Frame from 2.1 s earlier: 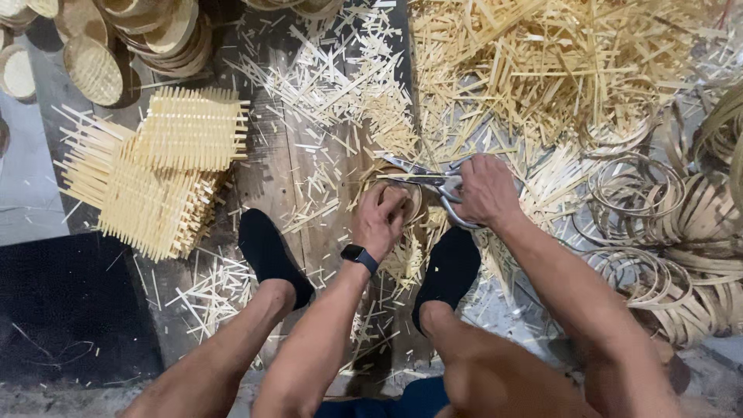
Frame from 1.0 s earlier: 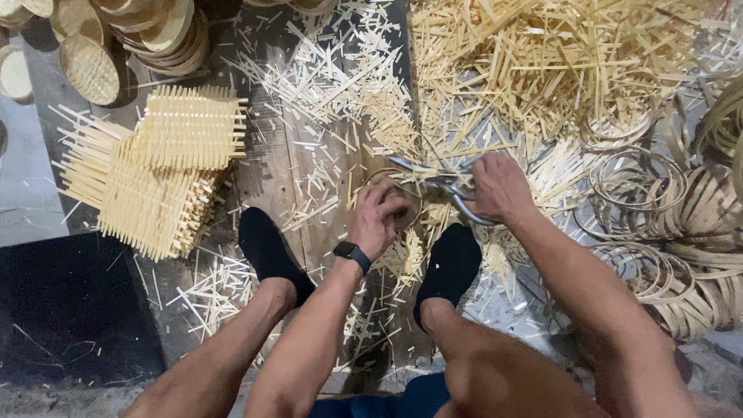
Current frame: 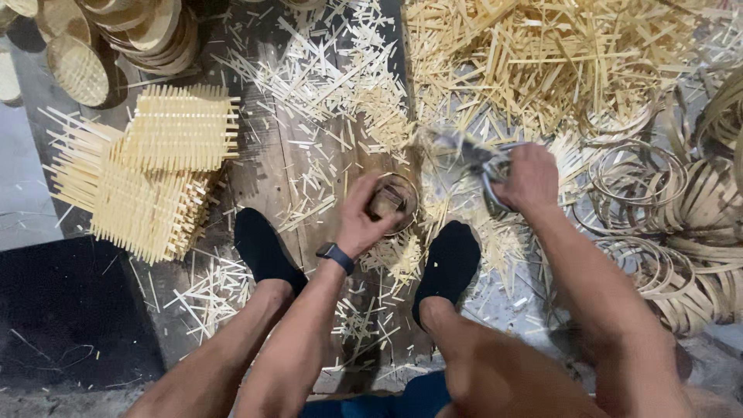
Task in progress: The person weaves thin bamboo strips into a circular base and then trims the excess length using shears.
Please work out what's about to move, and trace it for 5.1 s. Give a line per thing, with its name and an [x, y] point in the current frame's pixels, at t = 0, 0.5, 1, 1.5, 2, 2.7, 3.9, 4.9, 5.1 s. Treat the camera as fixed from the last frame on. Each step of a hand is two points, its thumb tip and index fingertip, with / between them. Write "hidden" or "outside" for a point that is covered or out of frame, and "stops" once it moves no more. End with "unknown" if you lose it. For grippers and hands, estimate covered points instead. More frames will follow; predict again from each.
large metal shears: [478, 160] [508, 145] stops
round wooden mold with block handle: [390, 201] [400, 210] [395, 198] [405, 205] [410, 207] [436, 183] [381, 189] [381, 189] hidden
woven bamboo mat for a tray base: [182, 128] [182, 128] [182, 128] [182, 128] [182, 128] [182, 128] [187, 104] [249, 88] [392, 180]
left hand: [391, 211]/[377, 177] [387, 181]/[384, 179] [373, 214]/[378, 213] [381, 213]/[376, 202] [369, 169]/[375, 184] outside [198, 129]/[196, 124] [264, 136]/[265, 133] [368, 230]/[376, 221]
right hand: [488, 178]/[519, 168] [419, 194]/[422, 195] [418, 204]/[420, 210] [416, 203]/[427, 197] [420, 210]/[423, 178] [452, 184]/[448, 165] [422, 189]/[413, 194] [437, 189]/[425, 196] [453, 175]/[428, 178]

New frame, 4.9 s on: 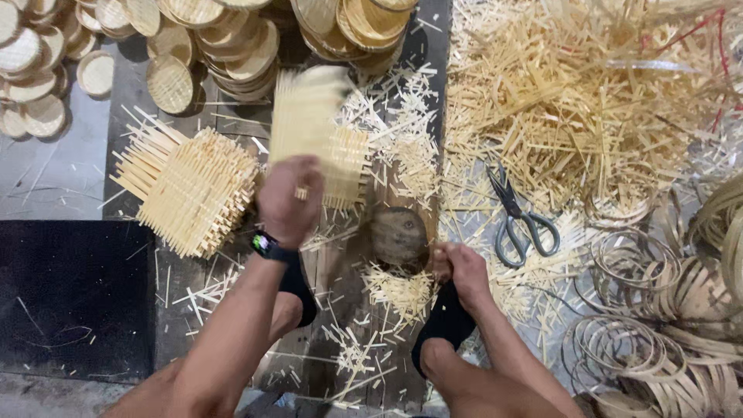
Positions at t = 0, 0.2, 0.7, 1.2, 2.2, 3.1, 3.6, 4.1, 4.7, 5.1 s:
woven bamboo mat for a tray base: [306, 130] [409, 228] [396, 236] [391, 237] [392, 244] stops
thin bamboo ring: hidden hidden hidden hidden [621, 259] [435, 366] [401, 367] [408, 374] [390, 314] [387, 322]
left hand: [315, 170]/[316, 168] [384, 266]/[392, 259] [377, 238]/[359, 227] [369, 242]/[362, 234] [355, 227]/[345, 215] [398, 300]/[409, 309] [370, 283]/[388, 307] [365, 266]/[371, 318] [351, 267]/[365, 272] [376, 264]/[366, 276]
right hand: [449, 243]/[436, 248] [465, 232]/[442, 231] [424, 253]/[431, 251] [417, 253]/[421, 248] [588, 272]/[591, 273] [462, 317]/[466, 344] [390, 339]/[398, 306] [393, 339]/[386, 334] [449, 279]/[423, 287] [415, 282]/[429, 306]

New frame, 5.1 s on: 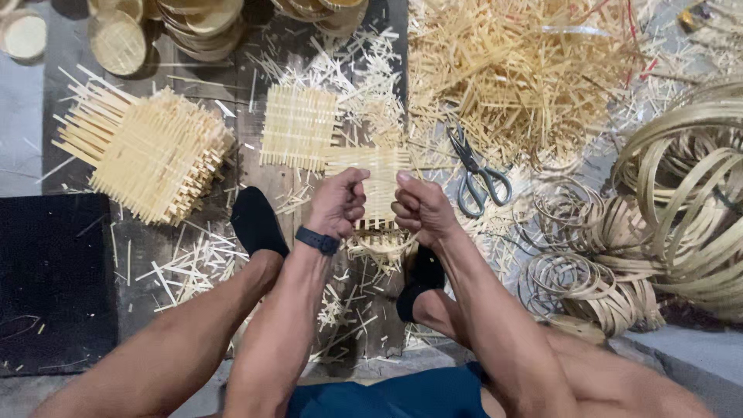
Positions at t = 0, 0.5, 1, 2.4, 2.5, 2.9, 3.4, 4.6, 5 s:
thin bamboo ring: [381, 218] [370, 199] [376, 211] [374, 188] [372, 186] [370, 188] [372, 182] [367, 177] [370, 187]
left hand: [366, 171]/[358, 182] [328, 161]/[346, 171] [337, 158]/[345, 170] [351, 186]/[343, 180] [348, 185]/[340, 180] [346, 182]/[339, 180] [368, 158]/[367, 148] [360, 133]/[358, 144] [359, 151]/[350, 169]
right hand: [404, 175]/[417, 197] [417, 175]/[397, 185] [412, 180]/[403, 184] [400, 181]/[403, 176] [398, 181]/[402, 176] [396, 183]/[400, 178] [362, 205]/[361, 226] [437, 123]/[437, 142] [613, 157]/[626, 160]

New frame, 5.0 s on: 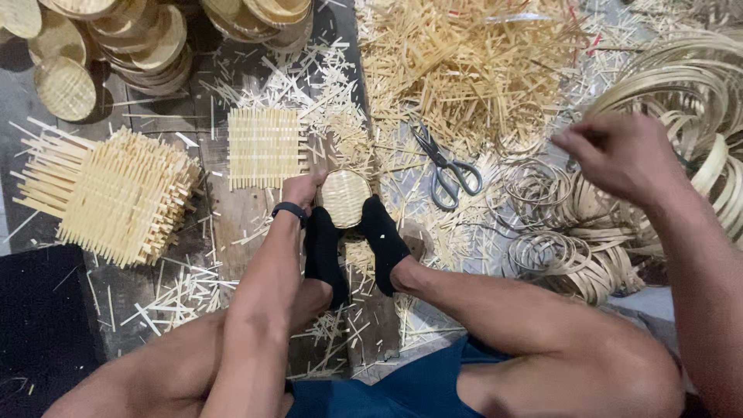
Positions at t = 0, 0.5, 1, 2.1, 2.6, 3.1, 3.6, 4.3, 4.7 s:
large metal shears: [442, 166] [442, 166] [447, 164] [412, 174] [396, 168] [391, 169] [402, 173] [393, 171] [393, 169]
round wooden mold with block handle: hidden [372, 185] [373, 170] [352, 161] [352, 161] [350, 166] stops
woven bamboo mat for a tray base: [345, 197] [367, 184] [367, 176] [351, 168] [351, 167] [348, 172] stops
thin bamboo ring: [345, 197] [372, 184] [373, 170] [351, 161] [352, 159] [350, 164] stops
left hand: [329, 165]/[323, 182] [371, 208]/[372, 208] [377, 179]/[386, 155] [356, 176]/[348, 149] [368, 171]/[359, 148] [355, 175]/[361, 156] [347, 187]/[357, 160] [349, 191]/[363, 177] [351, 182]/[347, 155]
right hand: [557, 142]/[570, 142] [486, 208]/[489, 205] [458, 182]/[464, 168] [413, 174]/[433, 162] [406, 171]/[420, 156] [406, 170]/[418, 158] [412, 171]/[424, 163] [404, 175]/[416, 163] [403, 173]/[414, 161]

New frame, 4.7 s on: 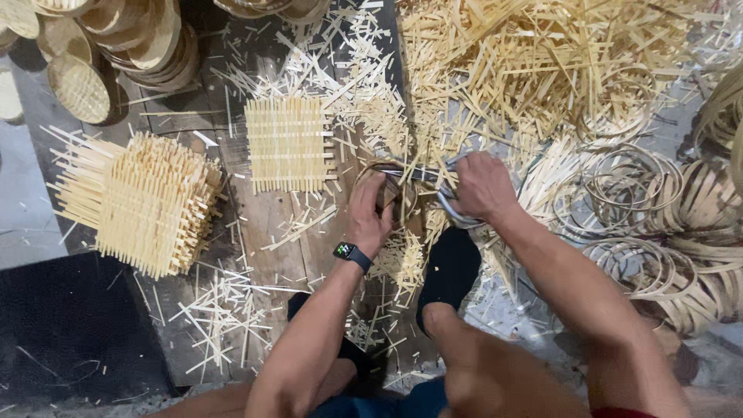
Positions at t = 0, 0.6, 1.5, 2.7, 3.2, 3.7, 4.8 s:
large metal shears: [441, 179] [444, 181] [472, 158] [504, 151] stops
round wooden mold with block handle: [385, 193] [384, 194] [381, 194] [393, 212] [391, 214] [407, 212] [420, 216]
woven bamboo mat for a tray base: [385, 193] [384, 194] [381, 194] [393, 214] [391, 216] [397, 208] hidden
thin bamboo ring: [385, 193] [384, 194] [381, 194] [393, 214] [391, 216] [397, 208] hidden
left hand: [387, 206]/[381, 177] [395, 213]/[385, 179] [390, 214]/[385, 184] [372, 215]/[377, 217] [376, 232]/[384, 228] [398, 194]/[394, 181] [353, 105]/[354, 121]
right hand: [453, 190]/[468, 173] [454, 196]/[478, 176] [474, 176]/[503, 165] [418, 212]/[423, 215] [416, 223]/[422, 228] [403, 221]/[410, 211] [428, 205]/[432, 198]

